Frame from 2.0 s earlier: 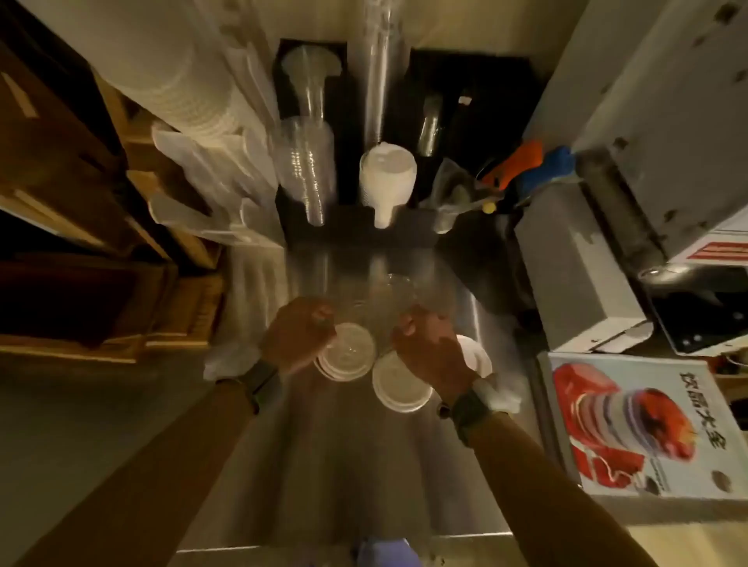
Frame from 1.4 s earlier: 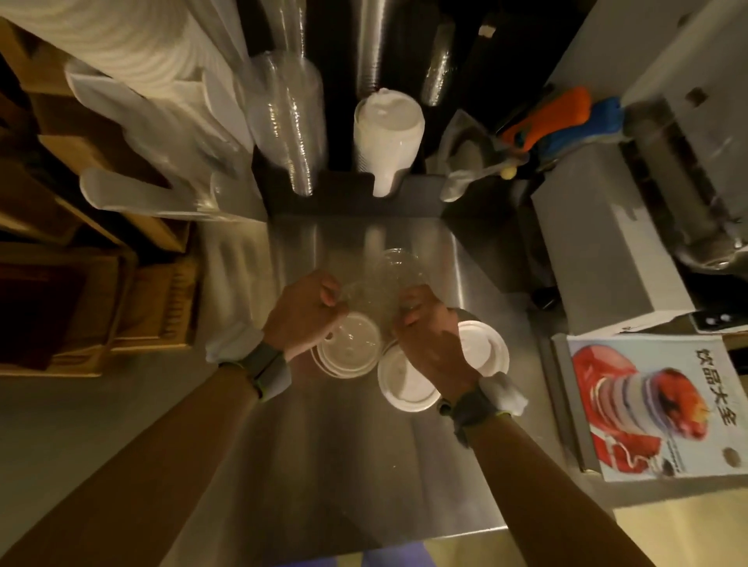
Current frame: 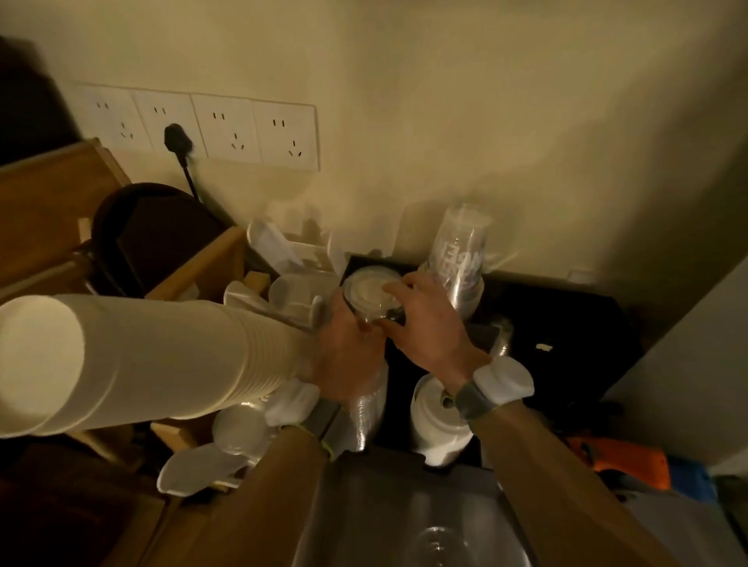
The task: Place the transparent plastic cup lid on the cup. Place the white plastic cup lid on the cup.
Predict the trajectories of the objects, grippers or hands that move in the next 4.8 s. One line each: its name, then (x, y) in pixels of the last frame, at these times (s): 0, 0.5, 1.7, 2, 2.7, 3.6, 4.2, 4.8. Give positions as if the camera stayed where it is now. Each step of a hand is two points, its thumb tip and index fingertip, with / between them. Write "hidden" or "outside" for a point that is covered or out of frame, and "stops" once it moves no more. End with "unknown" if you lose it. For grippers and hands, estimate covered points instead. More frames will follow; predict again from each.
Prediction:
transparent plastic cup lid: (442, 549) (442, 549) (444, 558) (443, 540) (399, 329) (374, 285) stops
left hand: (375, 322)/(356, 287) (365, 310)/(348, 287) outside (410, 554)/(405, 527) (393, 343)/(379, 315) (376, 309)/(358, 279) (354, 537)/(362, 528) outside
right hand: (377, 319)/(385, 285) (376, 318)/(378, 294) outside (467, 556)/(473, 546) (404, 358)/(412, 312) (382, 308)/(383, 297) (425, 526)/(415, 529) outside

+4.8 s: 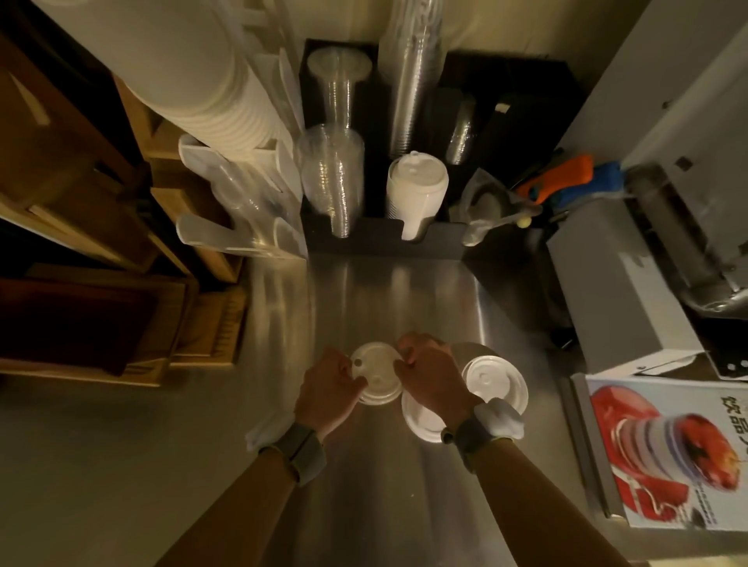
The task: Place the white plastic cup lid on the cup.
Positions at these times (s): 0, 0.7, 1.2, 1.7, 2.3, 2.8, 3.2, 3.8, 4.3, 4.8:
white plastic cup lid: (376, 373) (417, 181) (421, 172) (421, 174) (424, 168) stops
white plastic cup lid: (493, 385) (493, 385) (493, 385) (493, 385) (493, 385) (486, 384) (496, 334) (452, 142) (420, 170) (425, 167)
left hand: (362, 379)/(349, 370) (416, 204)/(395, 169) (432, 189)/(402, 151) (434, 183)/(400, 146) (453, 329)/(444, 314) (475, 360)/(477, 354) (485, 306)/(485, 308) (422, 129)/(430, 120) (404, 188)/(408, 170) (410, 183)/(406, 135)
right hand: (398, 363)/(397, 356) (444, 183)/(445, 159) (440, 169)/(444, 168) (436, 163)/(440, 164) (494, 304)/(491, 310) (530, 406)/(527, 409) (545, 346)/(536, 350) (493, 102)/(480, 120) (436, 182)/(440, 155) (440, 182)/(441, 150)

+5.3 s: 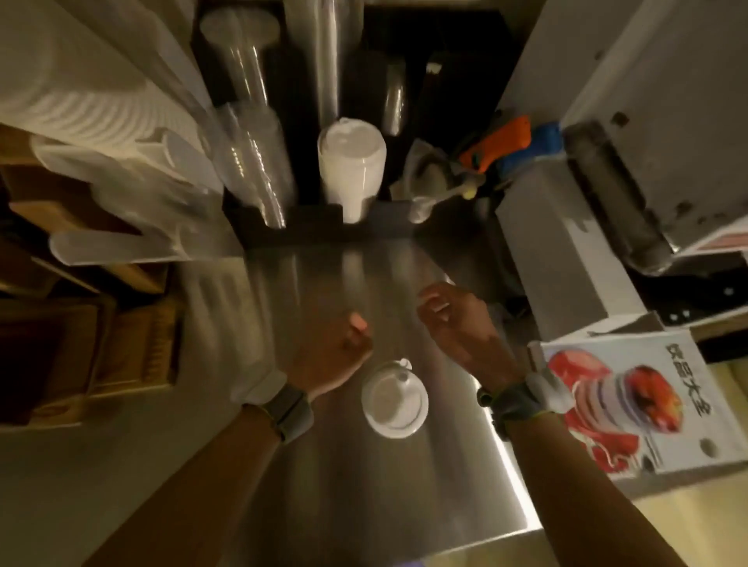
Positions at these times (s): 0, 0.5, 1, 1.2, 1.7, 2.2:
white plastic cup lid: (395, 401) (402, 380) (382, 236) (366, 172) (352, 156) (350, 165)
left hand: (361, 333)/(363, 334) (379, 387)/(373, 371) (371, 264)/(351, 234) (354, 178)/(332, 146) (350, 146)/(326, 122) (353, 144)/(324, 126)
right hand: (421, 310)/(416, 302) (433, 373)/(426, 371) (406, 218)/(408, 195) (396, 147)/(392, 123) (375, 123)/(369, 108) (373, 124)/(367, 108)

